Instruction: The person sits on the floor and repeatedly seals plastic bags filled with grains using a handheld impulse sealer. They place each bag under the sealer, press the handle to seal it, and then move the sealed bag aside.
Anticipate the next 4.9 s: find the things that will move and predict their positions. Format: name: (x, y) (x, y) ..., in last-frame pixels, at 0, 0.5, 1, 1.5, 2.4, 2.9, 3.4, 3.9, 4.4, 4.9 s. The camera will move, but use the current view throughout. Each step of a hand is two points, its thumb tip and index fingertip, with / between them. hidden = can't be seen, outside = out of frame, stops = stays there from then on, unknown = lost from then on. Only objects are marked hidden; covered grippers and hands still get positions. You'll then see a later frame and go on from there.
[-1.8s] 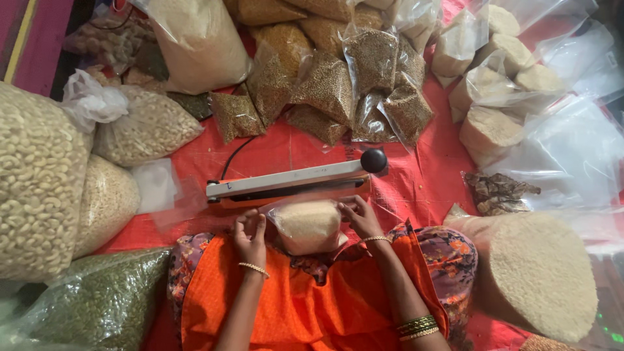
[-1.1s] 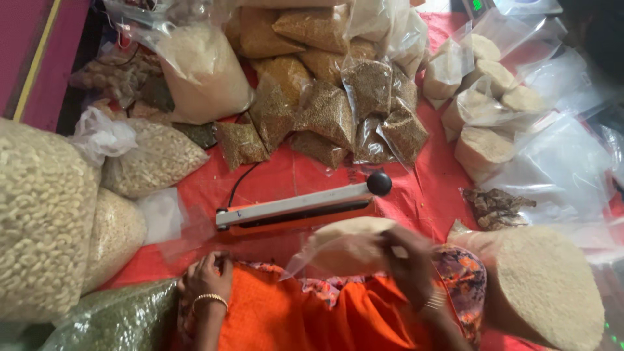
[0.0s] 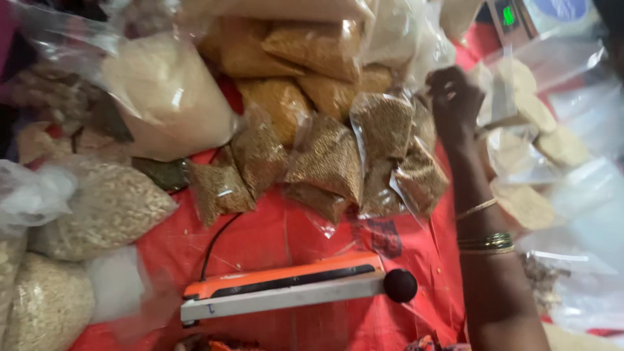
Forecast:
clear bag of pale grain: (523, 208) (523, 208) (523, 208) (521, 222) outside outside (311, 343) (313, 326) (312, 330) (312, 317)
right hand: (443, 78)/(437, 74) (488, 135)/(524, 123) (529, 198)/(545, 203) (556, 199)/(556, 206) outside outside (390, 330)/(388, 307) (360, 318)/(361, 313) (354, 314)/(351, 308) (356, 280)/(354, 282)

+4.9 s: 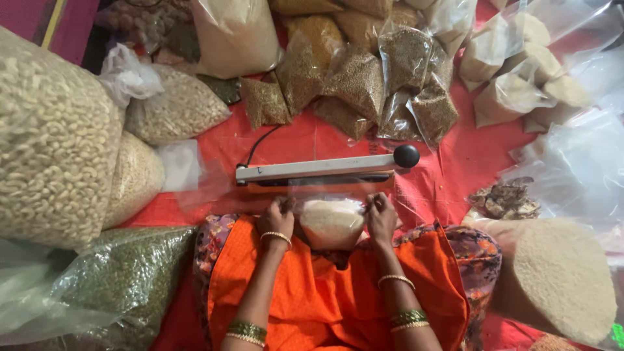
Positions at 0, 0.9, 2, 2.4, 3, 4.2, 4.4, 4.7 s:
left hand: (294, 197)/(288, 203) (296, 184)/(294, 194) (286, 207)/(282, 202) (285, 203)/(278, 201) (343, 207)/(337, 192) (318, 203)/(296, 193) (308, 200)/(286, 196) (298, 184)/(296, 183)
right hand: (371, 195)/(369, 198) (398, 177)/(401, 177) (384, 160)/(387, 150) (383, 160)/(386, 150) (411, 154)/(401, 146) (388, 162)/(393, 147) (386, 163)/(389, 150) (402, 160)/(407, 142)

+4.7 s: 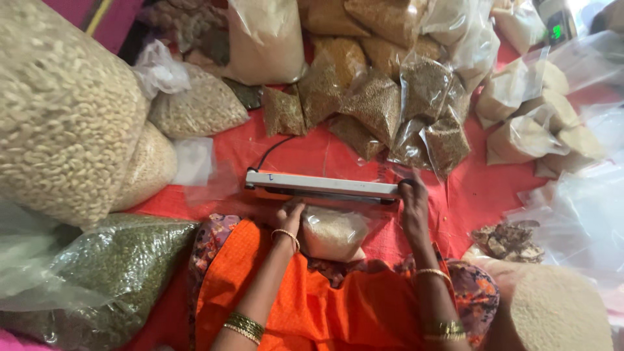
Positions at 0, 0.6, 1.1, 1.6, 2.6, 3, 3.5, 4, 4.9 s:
clear bag of pale grain: (333, 234) (328, 234) (315, 245) (353, 143) (376, 61) stops
clear bag of pale grain: (518, 139) (518, 139) (518, 139) (518, 139) (519, 143) (514, 163) (422, 247) (325, 235) (325, 232)
left hand: (304, 196)/(302, 194) (301, 200)/(292, 203) (237, 219)/(228, 214) (242, 220)/(236, 220) (222, 233)/(214, 232) (223, 229)/(215, 228) (234, 216)/(226, 217) (247, 207)/(237, 202) (298, 227)/(305, 205)
right hand: (409, 187)/(416, 170) (366, 213)/(364, 218) (345, 241)/(345, 239) (394, 110)/(391, 109) (511, 150)/(532, 149) (562, 153)/(553, 160) (483, 235)/(476, 244) (365, 260)/(374, 265) (360, 246)/(359, 235)

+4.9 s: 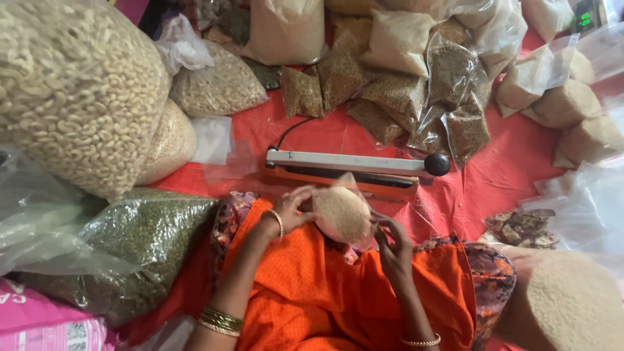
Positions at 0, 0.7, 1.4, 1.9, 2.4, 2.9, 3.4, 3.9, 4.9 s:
left hand: (315, 208)/(322, 186) (315, 199)/(317, 198) (305, 191)/(306, 194) (301, 193)/(303, 194) (301, 195)/(303, 194) (301, 196)/(303, 195) (303, 199)/(305, 198) (313, 204)/(311, 206) (318, 180)/(315, 185)
right hand: (375, 229)/(375, 218) (363, 224)/(362, 221) (400, 222)/(400, 209) (380, 227)/(381, 221) (401, 222)/(402, 212) (379, 222)/(382, 222) (377, 223)/(378, 215) (392, 216)/(387, 219) (393, 188)/(386, 200)

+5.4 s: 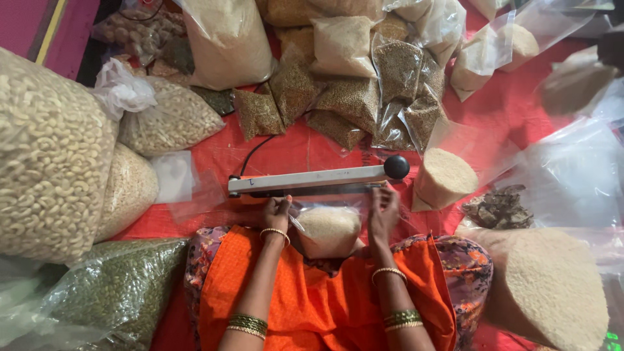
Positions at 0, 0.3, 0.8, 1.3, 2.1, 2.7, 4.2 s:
left hand: (290, 190)/(289, 198) (291, 187)/(289, 196) (289, 204)/(289, 209) (281, 213)/(275, 212) (340, 216)/(331, 205) (341, 213)/(327, 198) (297, 190)/(294, 200)
right hand: (381, 186)/(381, 189) (381, 166)/(383, 160) (377, 172)/(378, 169) (374, 174)/(378, 166) (402, 161)/(397, 155) (350, 200)/(348, 182) (364, 192)/(360, 204)

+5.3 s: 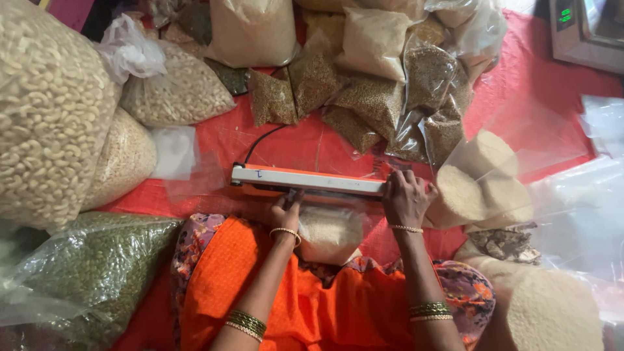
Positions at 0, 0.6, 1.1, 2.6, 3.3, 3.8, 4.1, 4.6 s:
clear bag of pale grain: (330, 235) (325, 230) (316, 226) (317, 228) (319, 226) (322, 228) (315, 230) (401, 195)
left hand: (302, 187)/(299, 194) (301, 181)/(296, 183) (270, 196)/(268, 193) (296, 206)/(293, 218) (311, 223)/(307, 226) (309, 215)/(305, 217) (283, 201)/(291, 211) (284, 213)/(289, 226)
right hand: (390, 178)/(392, 173) (415, 180)/(414, 170) (360, 214)/(372, 207) (351, 209)/(348, 225) (356, 202)/(348, 222) (356, 204)/(347, 221) (338, 233)/(331, 242) (496, 161)/(473, 168)

